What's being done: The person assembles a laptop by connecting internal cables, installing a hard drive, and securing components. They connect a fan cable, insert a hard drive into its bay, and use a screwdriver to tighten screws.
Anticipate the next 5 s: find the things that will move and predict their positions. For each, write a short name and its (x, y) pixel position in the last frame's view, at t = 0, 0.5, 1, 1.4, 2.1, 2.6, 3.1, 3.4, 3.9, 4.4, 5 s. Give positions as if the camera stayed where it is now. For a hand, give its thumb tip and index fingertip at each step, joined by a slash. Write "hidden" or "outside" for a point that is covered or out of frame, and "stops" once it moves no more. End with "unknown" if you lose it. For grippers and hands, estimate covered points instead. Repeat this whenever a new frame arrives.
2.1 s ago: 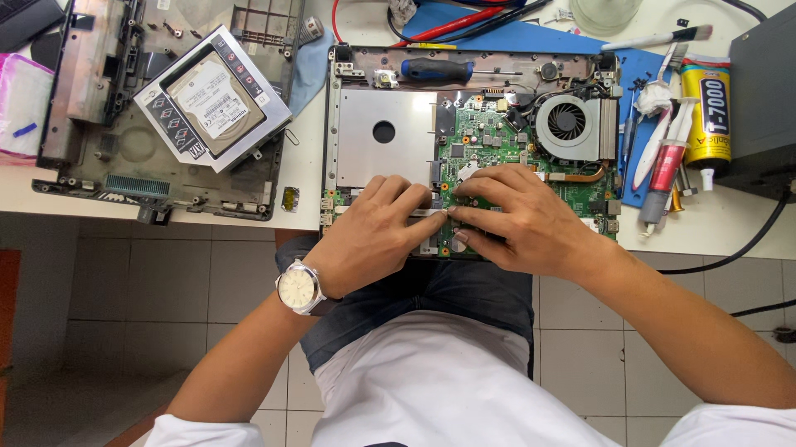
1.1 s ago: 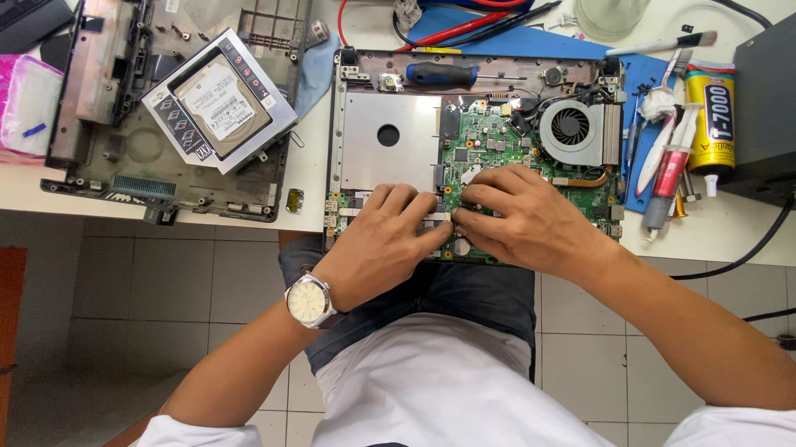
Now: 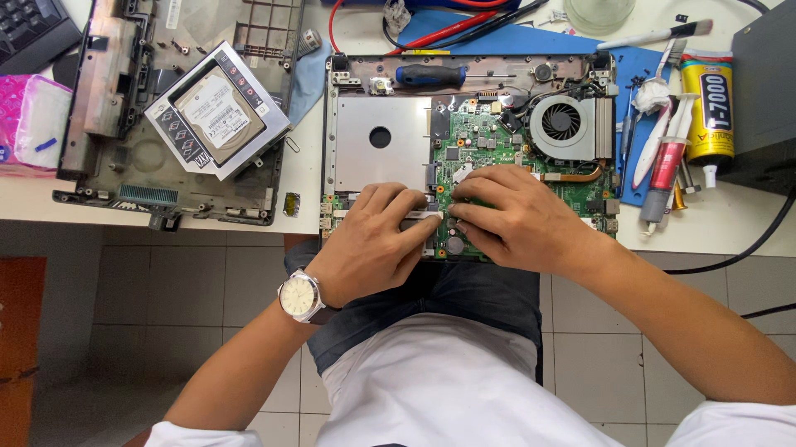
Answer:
hard drive in silver caddy: (218, 112) (218, 112) (218, 112) (218, 112) (218, 112) (204, 115) (216, 102) (327, 82) (339, 65) (429, 116) (448, 115)
white flat ribbon cable: (424, 215) (427, 216) (409, 214) (406, 216) stops
left hand: (419, 239)/(434, 222) (414, 234)/(426, 222) (378, 206)/(404, 190) (410, 247)/(402, 207) (355, 214)/(343, 200) (342, 218)/(335, 201) (341, 209)/(336, 187) (331, 194)/(318, 183) (335, 125)/(325, 93) (378, 166)/(410, 121) (392, 165)/(415, 113)
right hand: (457, 220)/(454, 214) (451, 228)/(447, 221) (445, 237)/(443, 229) (421, 228)/(423, 218) (291, 136)/(276, 117) (273, 120)/(269, 121) (280, 106)/(270, 96) (411, 124)/(412, 101) (448, 110)/(442, 74) (425, 211)/(489, 41) (464, 146)/(503, 26)

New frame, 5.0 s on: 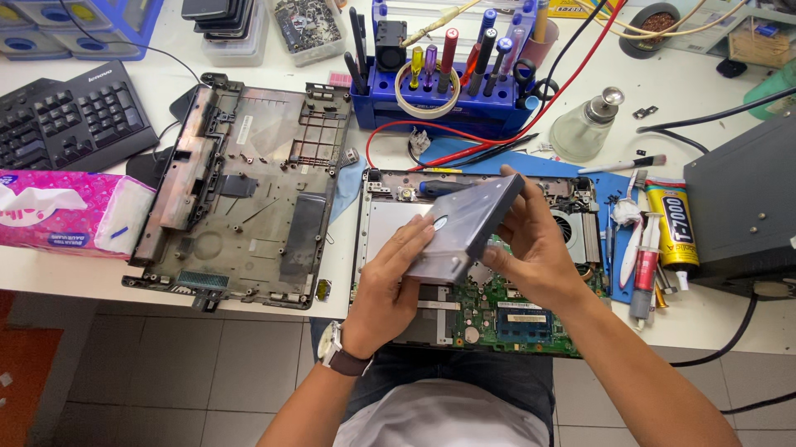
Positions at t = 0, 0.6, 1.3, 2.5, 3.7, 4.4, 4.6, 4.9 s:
hard drive in silver caddy: (463, 228) (426, 217) (410, 204) (400, 240) (383, 239) (387, 237) (393, 239) (401, 240)
left hand: (416, 265)/(439, 228) (397, 222)/(397, 203) (395, 233)/(351, 193) (360, 230)/(346, 203) (396, 246)/(345, 204) (407, 246)/(350, 199) (412, 249)/(353, 200) (418, 250)/(360, 203)
right hand: (477, 255)/(505, 168) (456, 257)/(471, 179) (461, 212)/(454, 175) (437, 281)/(408, 249) (398, 291)/(390, 226) (451, 248)/(441, 232) (453, 250)/(444, 237) (468, 267)/(467, 240)

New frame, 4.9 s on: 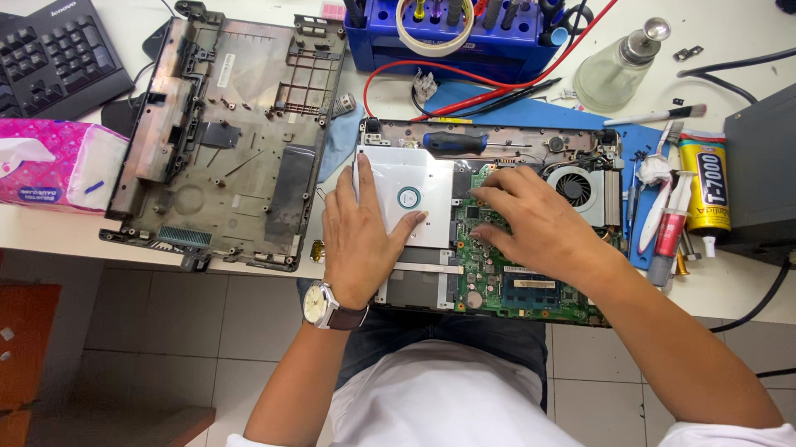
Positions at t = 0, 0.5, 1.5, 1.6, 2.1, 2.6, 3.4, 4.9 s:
left hand: (423, 209)/(359, 155) (426, 208)/(359, 158) (450, 237)/(382, 173) (450, 237)/(380, 172) (436, 244)/(375, 177) (431, 240)/(364, 174) (463, 238)/(448, 204) (495, 236)/(487, 189)
right hand: (477, 228)/(477, 198) (462, 233)/(468, 203) (459, 237)/(465, 204) (459, 238)/(466, 203) (461, 229)/(465, 200) (461, 231)/(469, 210) (499, 238)/(460, 210) (501, 209)/(507, 170)

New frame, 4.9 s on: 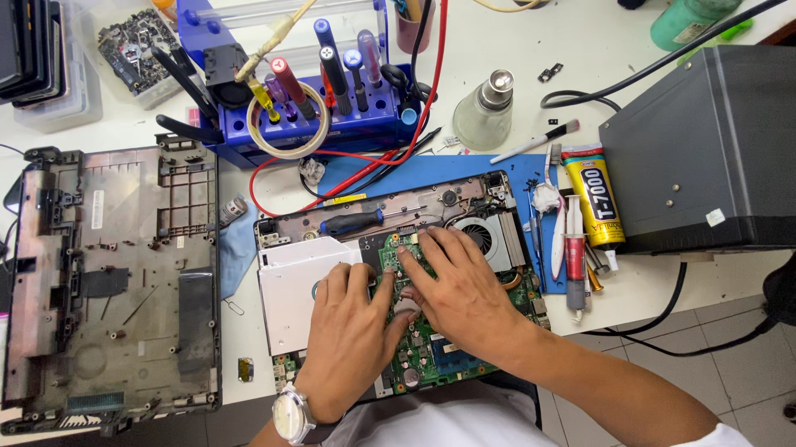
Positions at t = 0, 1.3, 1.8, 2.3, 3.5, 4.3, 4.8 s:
blue and black handled screwdriver: (362, 222) (362, 222) (346, 225) (330, 259) (365, 290) (359, 299) (353, 301)
left hand: (410, 314)/(390, 269) (409, 315)/(384, 279) (401, 329)/(377, 288) (364, 327)/(358, 312) (355, 350)/(333, 315) (361, 360)/(337, 321) (361, 362)/(335, 324)
right hand: (408, 286)/(402, 248) (410, 276)/(402, 242) (383, 224)/(354, 210) (360, 265)/(347, 251) (375, 307)/(363, 262) (381, 312)/(361, 274) (377, 314)/(354, 276)

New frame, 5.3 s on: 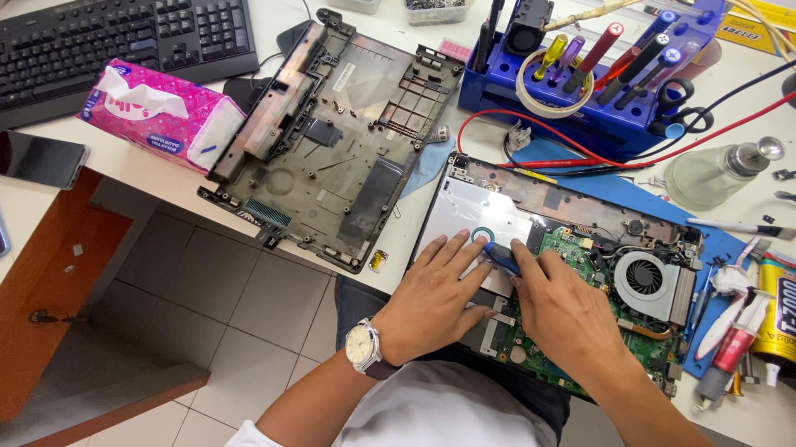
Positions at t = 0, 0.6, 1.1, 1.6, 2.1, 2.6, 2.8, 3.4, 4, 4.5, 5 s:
blue and black handled screwdriver: (507, 260) (522, 263) (633, 285) (741, 322) (740, 303) (722, 334) stops
small round black component with wires: (636, 227) (636, 227) (636, 227) (636, 227) (636, 227) (634, 224) (636, 231) (635, 234) (630, 237) (625, 238) (622, 238)
left hand: (492, 311)/(489, 266) (498, 308)/(494, 262) (570, 331)/(581, 286) (588, 357)/(612, 307) (594, 349)/(614, 299) (582, 332)/(594, 282) (574, 329)/(588, 280) (572, 325)/(587, 278) stops
right hand: (520, 285)/(517, 241) (530, 287)/(528, 245) (616, 317)/(623, 276) (712, 362)/(720, 317) (697, 316)/(704, 294) (642, 228)/(631, 218) (637, 228)/(634, 225) (644, 230)/(632, 229) (641, 235)/(628, 235) stops

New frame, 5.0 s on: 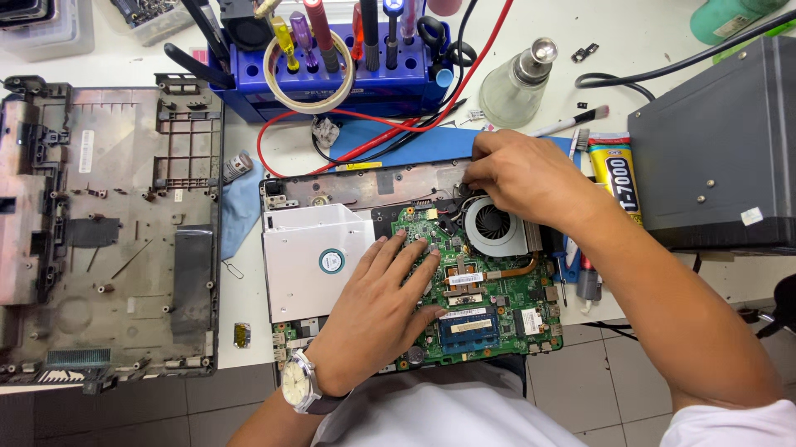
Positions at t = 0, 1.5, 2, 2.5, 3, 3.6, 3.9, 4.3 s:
small round black component with wires: (466, 186) (461, 187) (473, 183) (472, 184) (476, 187) (483, 179) hidden hidden
left hand: (443, 308)/(439, 256) (437, 316)/(426, 262) (441, 316)/(430, 262) (441, 317)/(432, 262) (421, 257)/(424, 217) (441, 197)/(462, 173) (464, 184)/(470, 176) (474, 180)/(460, 185)
right hand: (477, 181)/(471, 182) (455, 180)/(470, 178) (474, 174)/(473, 174) (481, 177)/(468, 179) (505, 184)/(492, 181) (502, 170)/(497, 173) (535, 151)/(521, 154) (540, 175)/(533, 175)

